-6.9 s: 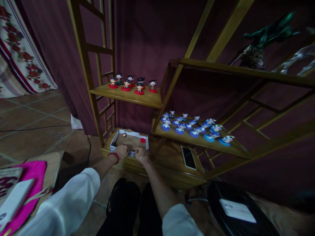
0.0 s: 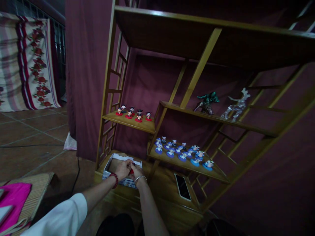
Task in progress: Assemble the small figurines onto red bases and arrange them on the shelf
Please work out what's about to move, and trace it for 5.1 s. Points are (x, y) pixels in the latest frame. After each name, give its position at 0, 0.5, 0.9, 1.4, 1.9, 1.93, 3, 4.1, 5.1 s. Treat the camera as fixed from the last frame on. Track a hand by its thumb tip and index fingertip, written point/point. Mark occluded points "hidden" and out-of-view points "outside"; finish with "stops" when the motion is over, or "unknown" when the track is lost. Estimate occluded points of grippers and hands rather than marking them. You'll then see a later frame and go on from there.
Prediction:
small black-haired figurine: (132, 165) (132, 166) (133, 168) (133, 170) (134, 166) (134, 165) (140, 162) (141, 161) (138, 160)
round red base: (131, 172) (132, 171) (128, 172) (126, 172) (127, 170) (127, 169) (134, 164) stops
left hand: (130, 167)/(133, 163) (130, 171)/(132, 171) (128, 173)/(128, 172) (125, 172)/(125, 168) (126, 170)/(126, 166) (126, 170)/(126, 166) (133, 165)/(134, 161) (134, 163)/(136, 162) (132, 163)/(135, 163)
right hand: (131, 163)/(130, 165) (132, 164)/(133, 166) (128, 167)/(129, 167) (132, 167)/(133, 167) (133, 166)/(134, 162) (133, 167)/(134, 162) (138, 165)/(137, 158) (139, 164)/(138, 157) (137, 163)/(135, 160)

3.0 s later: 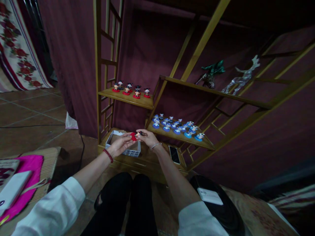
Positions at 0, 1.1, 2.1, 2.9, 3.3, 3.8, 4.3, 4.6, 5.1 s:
small black-haired figurine: (139, 134) (140, 134) (137, 133) (135, 131) (133, 126) (133, 125) (135, 122) (136, 119) (136, 112)
round red base: (133, 136) (135, 137) (134, 137) (132, 134) (130, 131) (130, 129) (133, 127) (133, 123) (133, 117)
left hand: (133, 138)/(133, 134) (133, 135)/(135, 134) (132, 135)/(135, 136) (130, 133)/(132, 133) (128, 129)/(131, 129) (128, 127)/(132, 127) (130, 125)/(133, 125) (131, 122)/(133, 121) (131, 115)/(133, 114)
right hand: (137, 137)/(137, 131) (138, 136)/(137, 131) (136, 135)/(135, 133) (133, 133)/(131, 127) (131, 131)/(130, 123) (132, 127)/(132, 120) (132, 126)/(133, 119) (132, 124)/(133, 119) (132, 118)/(134, 113)

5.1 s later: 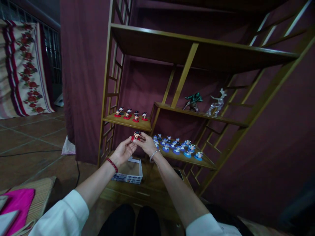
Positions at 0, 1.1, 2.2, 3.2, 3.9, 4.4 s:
small black-haired figurine: (136, 136) (142, 121) (143, 119) (145, 118) stops
round red base: (134, 140) (142, 125) (143, 123) (145, 121) stops
left hand: (132, 138)/(134, 137) (136, 130)/(139, 125) (137, 129)/(143, 125) (137, 129)/(141, 124) (135, 130)/(140, 123) (134, 131)/(139, 124)
right hand: (133, 141)/(135, 136) (138, 125)/(142, 117) (141, 123)/(143, 118) (143, 122)/(147, 118) (143, 121)/(149, 115) (142, 121)/(139, 116)

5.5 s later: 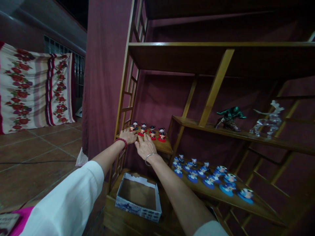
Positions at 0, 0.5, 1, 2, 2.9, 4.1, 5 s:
left hand: (137, 134)/(136, 132) (136, 134)/(136, 133) (136, 134)/(136, 133) (134, 135)/(133, 136) (135, 138)/(133, 137) (145, 137)/(144, 138) (145, 138)/(144, 137)
right hand: (137, 142)/(139, 136) (137, 141)/(139, 136) (138, 138)/(138, 137) (137, 136)/(137, 137) (148, 146)/(150, 141) (148, 140)/(149, 141) (148, 140)/(147, 140)

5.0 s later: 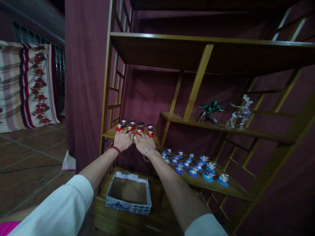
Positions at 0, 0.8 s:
right hand: (135, 136)/(135, 137) (141, 140)/(146, 136)

